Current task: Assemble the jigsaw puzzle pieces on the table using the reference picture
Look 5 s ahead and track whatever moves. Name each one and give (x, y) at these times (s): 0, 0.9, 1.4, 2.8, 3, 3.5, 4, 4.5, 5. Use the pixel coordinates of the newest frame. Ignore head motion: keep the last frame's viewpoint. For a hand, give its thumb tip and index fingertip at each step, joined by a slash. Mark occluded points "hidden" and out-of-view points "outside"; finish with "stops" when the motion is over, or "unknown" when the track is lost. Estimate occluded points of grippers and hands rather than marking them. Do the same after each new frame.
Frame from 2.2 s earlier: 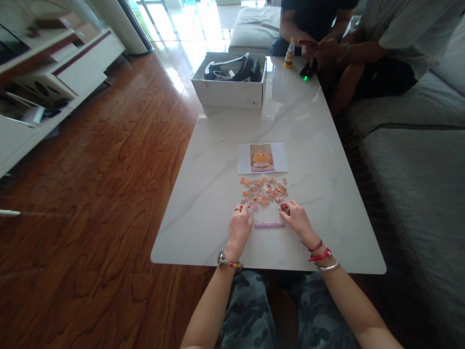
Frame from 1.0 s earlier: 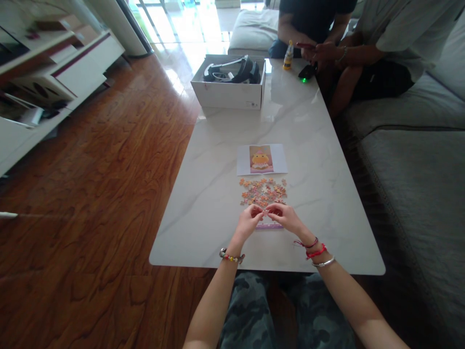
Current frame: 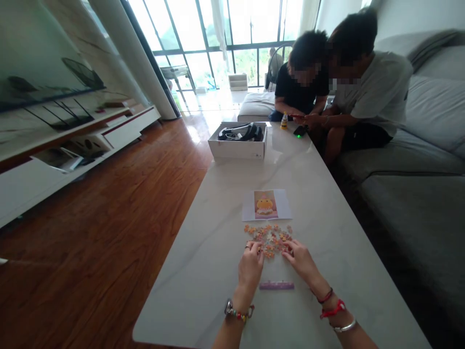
small pink jigsaw piece: (282, 247) (279, 258) (279, 267) (280, 271) (275, 268) (274, 234) stops
small purple-pink jigsaw piece: (261, 248) (275, 259) (275, 264) (272, 270) (271, 265) (271, 234) stops
left hand: (263, 253)/(264, 248) (279, 260)/(277, 257) (274, 267)/(278, 262) (273, 277)/(274, 272) (274, 264)/(274, 257) (270, 237)/(271, 237) (271, 237)/(273, 239) stops
right hand: (284, 253)/(282, 250) (281, 260)/(279, 254) (281, 273)/(277, 265) (281, 274)/(282, 276) (276, 263)/(276, 265) (275, 235)/(274, 237) (275, 237)/(275, 238) stops

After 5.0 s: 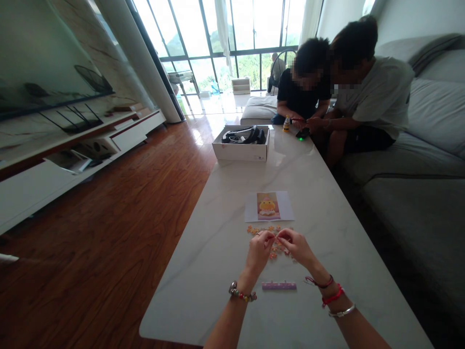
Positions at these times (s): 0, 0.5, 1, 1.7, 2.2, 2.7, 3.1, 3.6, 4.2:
small pink jigsaw piece: (277, 237) (277, 238) (277, 238) (283, 272) (283, 273) (280, 246) (278, 241) stops
small purple-pink jigsaw piece: (274, 237) (274, 238) (274, 238) (280, 272) (280, 272) (277, 246) (275, 241) stops
left hand: (274, 239)/(276, 240) (274, 239)/(277, 241) (274, 239)/(276, 241) (280, 273)/(282, 276) (279, 274)/(281, 275) (277, 248)/(279, 251) (276, 243)/(278, 245) stops
right hand: (278, 238)/(277, 240) (278, 239)/(277, 240) (278, 239)/(277, 241) (284, 273)/(283, 275) (282, 273)/(282, 273) (280, 248)/(279, 250) (279, 244)/(277, 245) stops

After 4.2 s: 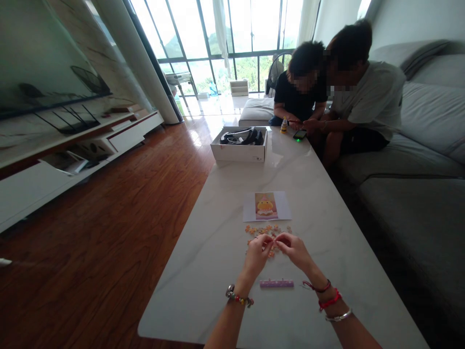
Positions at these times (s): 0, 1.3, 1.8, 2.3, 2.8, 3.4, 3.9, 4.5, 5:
small pink jigsaw piece: (276, 240) (277, 241) (276, 241) (276, 237) (277, 239) (285, 262) stops
small purple-pink jigsaw piece: (273, 240) (273, 240) (272, 241) (273, 237) (274, 239) (251, 253) (250, 253) (251, 254) (258, 261)
small pale pink jigsaw piece: hidden hidden hidden hidden hidden hidden hidden (279, 261) (261, 259)
left hand: (274, 243)/(275, 244) (275, 240)/(272, 241) (276, 242)/(273, 242) (276, 241)/(274, 240) (275, 240)/(276, 239) (252, 255)/(252, 249) (251, 257)/(249, 250) (249, 257)/(250, 259) (262, 270)/(260, 269)
right hand: (277, 243)/(274, 244) (277, 244)/(275, 239) (277, 245)/(275, 241) (278, 242)/(276, 239) (278, 242)/(276, 238) (285, 264)/(284, 264) (286, 258)/(283, 256) (279, 267)/(276, 266) (260, 264)/(258, 262)

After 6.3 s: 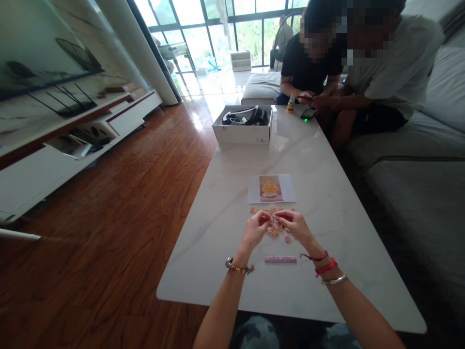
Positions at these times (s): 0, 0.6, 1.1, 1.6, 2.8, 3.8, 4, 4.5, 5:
small purple-pink jigsaw piece: (270, 218) (258, 232) hidden hidden hidden hidden hidden hidden hidden
small pale pink jigsaw piece: (274, 217) (270, 231) (285, 216) (290, 221) (289, 219) (289, 213) (281, 219) (281, 257) hidden
left hand: (271, 223)/(271, 221) (256, 235)/(261, 234) (254, 228)/(254, 227) (255, 214)/(255, 211) (270, 226)/(271, 222) (274, 223)/(274, 220) (280, 223)/(281, 223) (266, 235)/(271, 234) (269, 246)/(274, 248)
right hand: (277, 219)/(274, 217) (272, 232)/(271, 234) (285, 218)/(283, 218) (291, 223)/(289, 224) (291, 226)/(289, 225) (288, 214)/(289, 216) (281, 223)/(279, 222) (284, 262)/(280, 262) (293, 246)/(288, 244)

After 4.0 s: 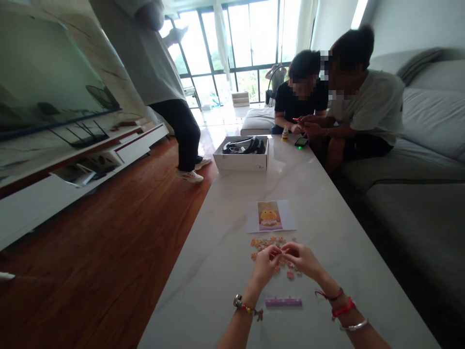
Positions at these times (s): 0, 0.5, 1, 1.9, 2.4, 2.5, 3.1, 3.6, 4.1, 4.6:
small pale pink jigsaw piece: (283, 251) (286, 299) hidden hidden hidden hidden hidden hidden hidden hidden
left hand: (282, 256)/(283, 256) (268, 270)/(273, 269) (271, 285)/(277, 286) (271, 280)/(277, 278) (275, 279)/(278, 278) (274, 274)/(276, 275) (275, 274)/(276, 267) (268, 273)/(268, 267) (280, 280)/(283, 274) (305, 333)/(302, 319)
right hand: (283, 256)/(281, 255) (289, 305)/(285, 306) (298, 285)/(293, 282) (299, 243)/(295, 240) (300, 272)/(296, 264) (302, 270)/(298, 262) (307, 262)/(304, 262) (305, 258)/(303, 258) (305, 250)/(301, 243) (301, 245)/(299, 243)

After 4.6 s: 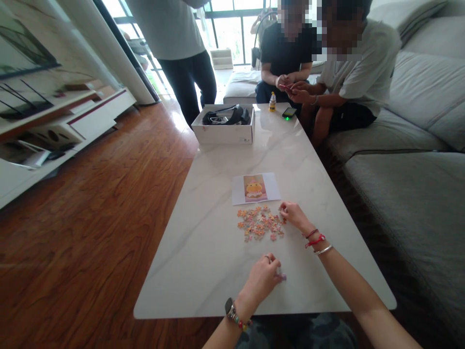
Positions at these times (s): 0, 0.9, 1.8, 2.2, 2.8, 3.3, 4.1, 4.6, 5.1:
small mauve jigsaw piece: (281, 210) (272, 232) (277, 250) (276, 253) (271, 217) (270, 215) (276, 216) (270, 218) (270, 211)
left hand: (282, 280)/(281, 270) (255, 238)/(255, 219) (272, 279)/(271, 271) (271, 270)/(270, 262) (260, 230)/(260, 226) (259, 222)/(259, 218) (246, 218)/(245, 212) (249, 212)/(248, 211) (246, 210)/(248, 209)
right hand: (283, 213)/(280, 211) (273, 239)/(272, 236) (279, 251)/(277, 250) (277, 254)/(276, 253) (272, 221)/(270, 221) (271, 218)/(270, 217) (275, 219)/(275, 220) (272, 221)/(270, 220) (271, 213)/(271, 213)

